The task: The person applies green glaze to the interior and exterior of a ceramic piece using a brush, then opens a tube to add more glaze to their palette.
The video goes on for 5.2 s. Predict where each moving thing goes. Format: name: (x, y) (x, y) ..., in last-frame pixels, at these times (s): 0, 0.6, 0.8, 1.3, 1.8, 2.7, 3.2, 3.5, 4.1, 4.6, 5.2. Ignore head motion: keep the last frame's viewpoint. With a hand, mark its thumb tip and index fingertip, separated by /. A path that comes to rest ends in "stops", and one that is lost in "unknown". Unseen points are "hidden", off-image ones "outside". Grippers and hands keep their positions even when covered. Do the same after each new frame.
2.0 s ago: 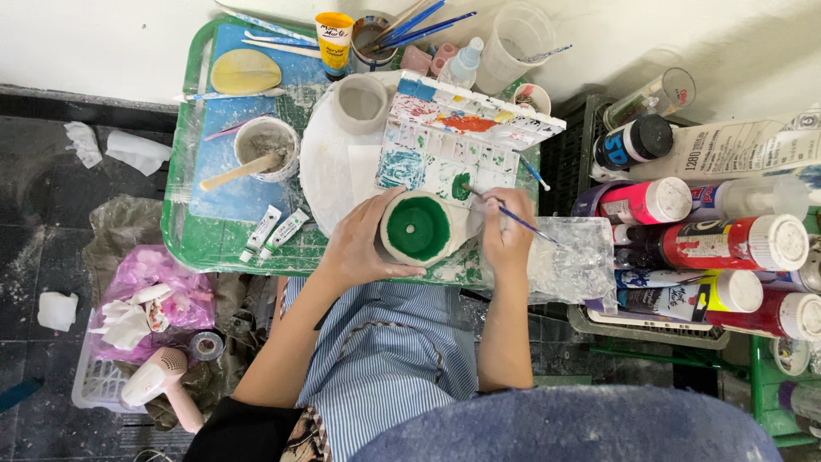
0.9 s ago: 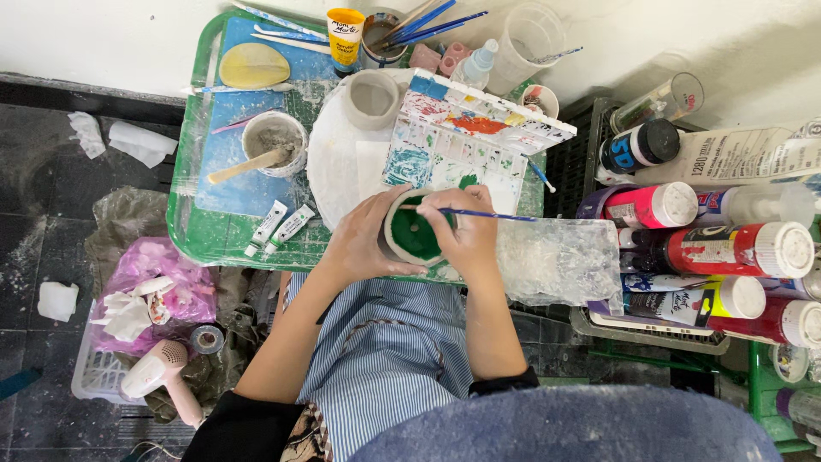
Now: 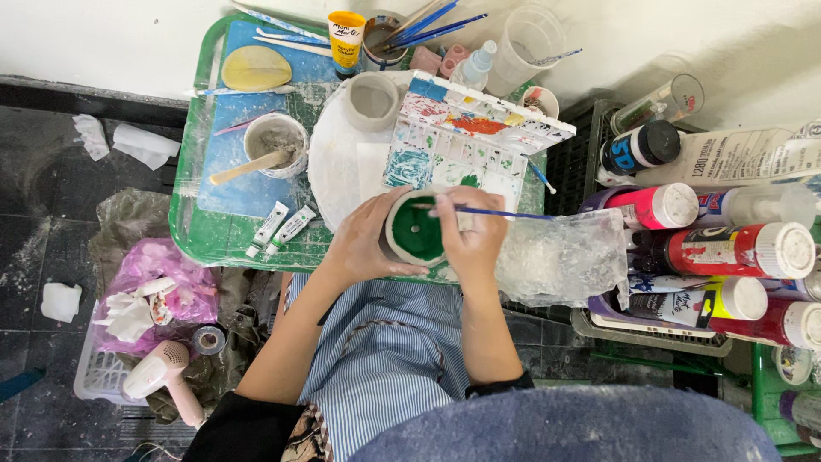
blue-handled paintbrush: (482, 212) (496, 209) (475, 219) (506, 217) (487, 211) (486, 225) (487, 223) (485, 225) (487, 228) (493, 238) (526, 231)
right hand: (437, 197)/(444, 200) (464, 190)/(468, 196) (440, 203)/(446, 205) (465, 195)/(470, 197) (450, 199)/(456, 200) (446, 202)/(453, 203) (449, 202)/(454, 203) (447, 203)/(451, 204) (453, 205)/(455, 211) (453, 207)/(458, 211) (495, 208)/(493, 209)

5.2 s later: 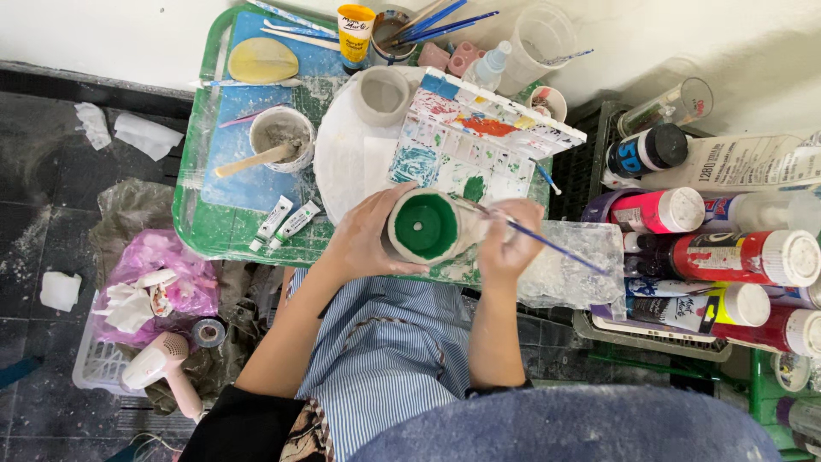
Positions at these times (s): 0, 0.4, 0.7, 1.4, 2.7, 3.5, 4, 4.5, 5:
blue-handled paintbrush: (529, 232) (526, 254) (471, 251) (424, 262) (422, 268) (442, 260) (436, 248) (429, 258) (436, 262)
ceramic cup with green interior: (425, 226) (394, 221) stops
left hand: (424, 275)/(414, 186) (398, 272)/(369, 176) (404, 271)/(372, 184) (404, 262)/(373, 185) stops
right hand: (498, 208)/(496, 209) (514, 243)/(512, 238) (464, 245)/(464, 239) (412, 247)/(404, 244) (413, 252)/(403, 248) (423, 243)/(413, 238) (429, 239)/(423, 232) (425, 249)/(415, 247) (423, 255)/(415, 250)

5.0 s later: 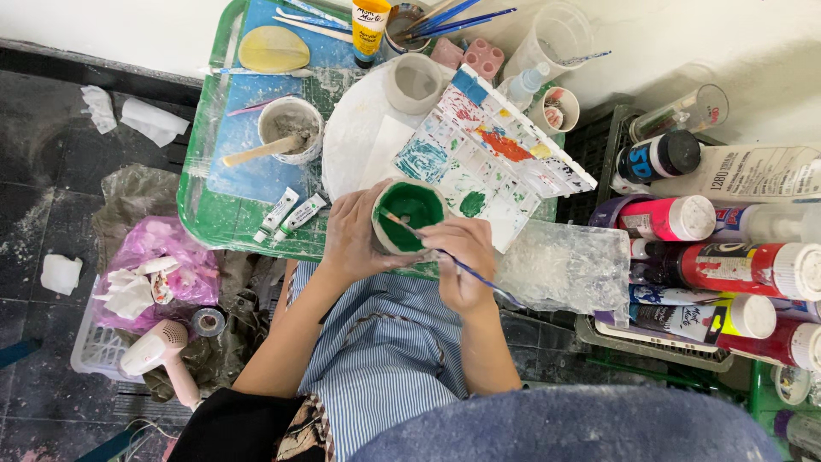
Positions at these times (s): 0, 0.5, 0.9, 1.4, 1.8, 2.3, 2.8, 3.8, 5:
blue-handled paintbrush: (452, 259) (477, 270) (544, 239) (522, 255) (527, 249) (478, 222) (470, 222) (501, 254) (563, 210)
ceramic cup with green interior: (409, 218) (411, 216) (410, 216) (468, 219) stops
round white turntable: (404, 149) (404, 149) (404, 149) (404, 149) (404, 149) (404, 149) (404, 149) (410, 150) (452, 159)
left hand: (420, 258)/(387, 180) (417, 261)/(386, 180) (416, 252)/(385, 178) (396, 262)/(367, 187) (366, 232)/(351, 184) (366, 218)/(355, 179) (365, 218)/(355, 179) (369, 218)/(361, 179) (424, 249)/(413, 221)
right hand: (439, 251)/(430, 246) (450, 260)/(441, 263) (531, 231)/(529, 225) (514, 241)/(505, 239) (517, 236)/(509, 235) (467, 212)/(460, 209) (456, 210)/(448, 209) (486, 239)/(476, 235) (551, 198)/(543, 194)

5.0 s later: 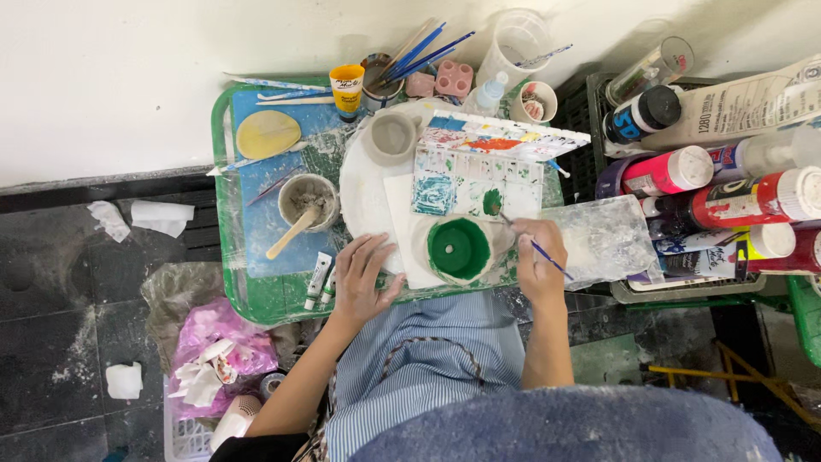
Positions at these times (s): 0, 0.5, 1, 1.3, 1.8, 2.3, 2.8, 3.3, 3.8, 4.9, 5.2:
blue-handled paintbrush: (536, 246) (562, 238) (543, 256) (522, 268) (512, 286) (485, 287) (453, 299) (449, 286) (515, 317) (525, 269) (483, 320)
round white turntable: (426, 191) (432, 185) (432, 185) (432, 185) (417, 187) (412, 183) stops
left hand: (401, 273)/(391, 245) (398, 268)/(384, 233) (367, 238)/(347, 206) (357, 241)/(338, 211) (355, 237)/(339, 204) (366, 245)/(350, 204) (363, 247)/(347, 205) (363, 247)/(346, 204) (355, 263)/(348, 236) (372, 271)/(381, 263) (380, 272)/(386, 264)
right hand: (525, 234)/(518, 229) (557, 229)/(549, 221) (525, 246)/(531, 245) (510, 256)/(515, 258) (499, 264)/(503, 265) (472, 275)/(476, 269) (439, 282)/(429, 277) (437, 272)/(425, 269) (509, 307)/(493, 298) (522, 260)/(511, 256) (468, 305)/(459, 299)

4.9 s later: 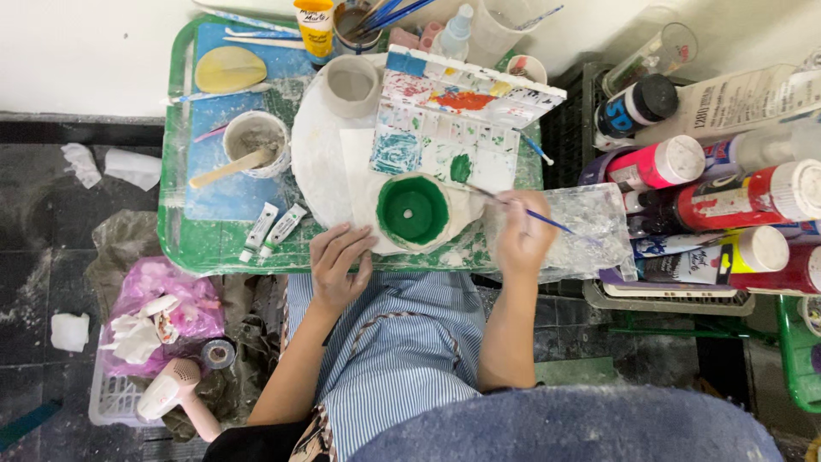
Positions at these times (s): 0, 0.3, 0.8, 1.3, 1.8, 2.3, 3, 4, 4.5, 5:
blue-handled paintbrush: (521, 208) (488, 270) (504, 264) (498, 274) (522, 255) (510, 262) (540, 277) (521, 293) (547, 274) (521, 192)
right hand: (515, 200)/(503, 198) (468, 258)/(459, 255) (487, 254)/(467, 255) (476, 264)/(467, 264) (512, 242)/(502, 245) (491, 250)/(484, 254) (517, 255)/(507, 256) (490, 271)/(475, 272) (525, 261)/(508, 260) (501, 176)/(492, 180)

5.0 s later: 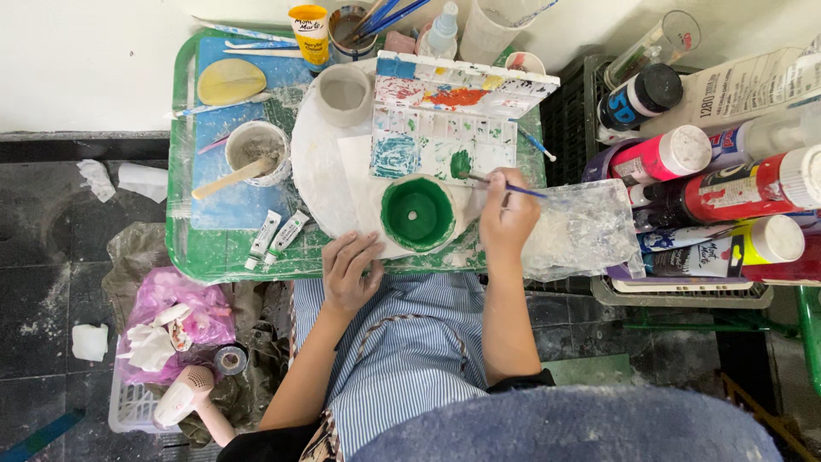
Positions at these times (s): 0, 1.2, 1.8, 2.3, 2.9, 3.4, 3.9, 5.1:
blue-handled paintbrush: (520, 190) (529, 200) (526, 193) (548, 204) (500, 151) (522, 157) (493, 167) (485, 256)
right hand: (499, 174)/(491, 179) (513, 189)/(492, 196) (514, 185)/(490, 191) (531, 202)/(500, 212) (479, 147)/(467, 158) (496, 149)/(482, 158) (459, 159)/(449, 172) (452, 250)/(450, 258)

